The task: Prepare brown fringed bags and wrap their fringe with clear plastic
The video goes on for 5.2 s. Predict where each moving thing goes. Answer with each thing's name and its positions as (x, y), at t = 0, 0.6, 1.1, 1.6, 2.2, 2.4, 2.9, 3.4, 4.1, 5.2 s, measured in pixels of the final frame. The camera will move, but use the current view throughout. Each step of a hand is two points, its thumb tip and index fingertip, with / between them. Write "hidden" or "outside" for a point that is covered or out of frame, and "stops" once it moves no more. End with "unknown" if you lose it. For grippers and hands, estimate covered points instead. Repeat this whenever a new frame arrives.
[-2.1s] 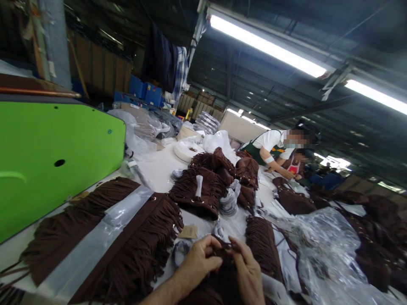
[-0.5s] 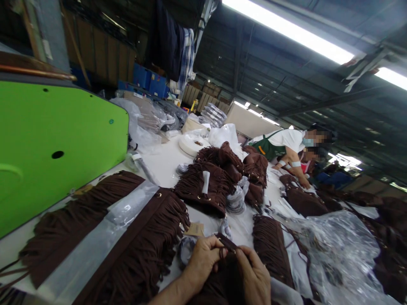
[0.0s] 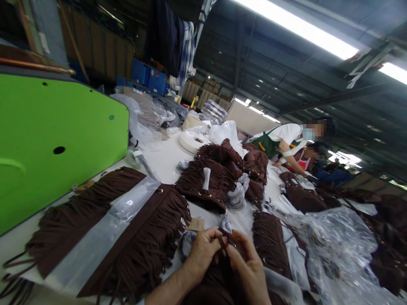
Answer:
brown fringed bag: (218, 281) (212, 281) (210, 285) (213, 281) (212, 281) (212, 283) (211, 284) (209, 287) stops
left hand: (229, 238)/(226, 244) (218, 236)/(221, 232) (221, 230)/(222, 231) (216, 241)/(224, 238) (213, 245)/(223, 235) (215, 243)/(218, 244) (218, 242)/(221, 238) (219, 232)/(218, 238) (222, 238)/(220, 226) (221, 226)/(218, 236)
right hand: (230, 247)/(231, 236) (224, 240)/(221, 236) (224, 242)/(222, 236) (229, 241)/(228, 244) (224, 244)/(222, 247) (233, 242)/(233, 247) (220, 244)/(218, 243) (218, 248)/(218, 247) (219, 244)/(218, 246) (215, 249)/(214, 251)

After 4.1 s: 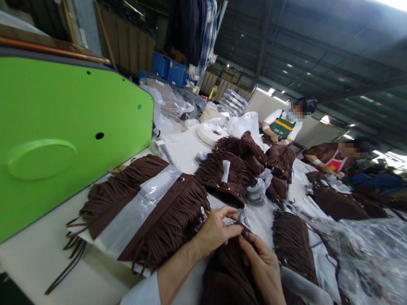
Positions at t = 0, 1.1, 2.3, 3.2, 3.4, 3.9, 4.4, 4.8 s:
left hand: (243, 231)/(240, 219) (242, 219)/(238, 229) (238, 217)/(237, 226) (239, 231)/(237, 232) (240, 229)/(238, 231) (241, 226)/(240, 226) (241, 224)/(240, 225) (238, 224)/(237, 225)
right hand: (238, 237)/(236, 238) (235, 241)/(233, 243) (238, 240)/(235, 236) (251, 237)/(250, 236) (243, 238)/(239, 230) (237, 241)/(234, 228) (243, 235)/(245, 244) (232, 242)/(230, 246)

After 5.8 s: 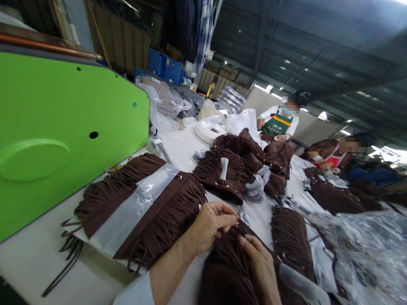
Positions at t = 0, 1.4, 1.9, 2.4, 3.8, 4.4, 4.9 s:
brown fringed bag: (230, 269) (267, 288) (259, 295) (263, 298) (251, 293) (257, 299) (251, 300)
left hand: (241, 219)/(238, 220) (260, 280)/(252, 283) (268, 293)/(272, 277) (262, 256)/(253, 249) (285, 278)/(281, 277) (291, 288)/outside (275, 265)/(271, 264)

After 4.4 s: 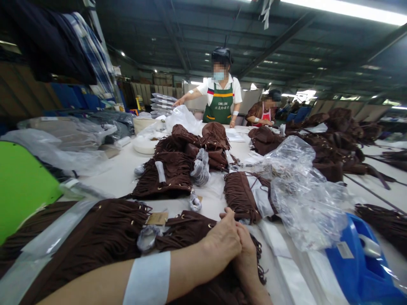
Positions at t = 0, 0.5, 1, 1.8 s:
brown fringed bag: (207, 267) (205, 271) (206, 272) (198, 281)
left hand: (229, 237)/(243, 244) (219, 227)/(219, 228) (213, 231)/(214, 231) (205, 237)/(211, 235)
right hand: (230, 233)/(227, 231) (233, 231)/(231, 222) (231, 233)/(227, 223) (225, 244)/(218, 238)

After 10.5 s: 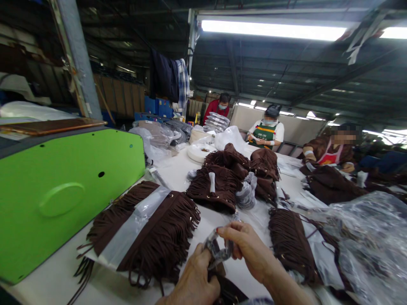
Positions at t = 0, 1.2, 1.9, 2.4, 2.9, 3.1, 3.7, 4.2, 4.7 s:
brown fringed bag: (226, 292) (218, 285) (220, 296) (223, 304) outside outside outside outside outside
right hand: (219, 228)/(224, 238) (250, 257)/(243, 275) unknown

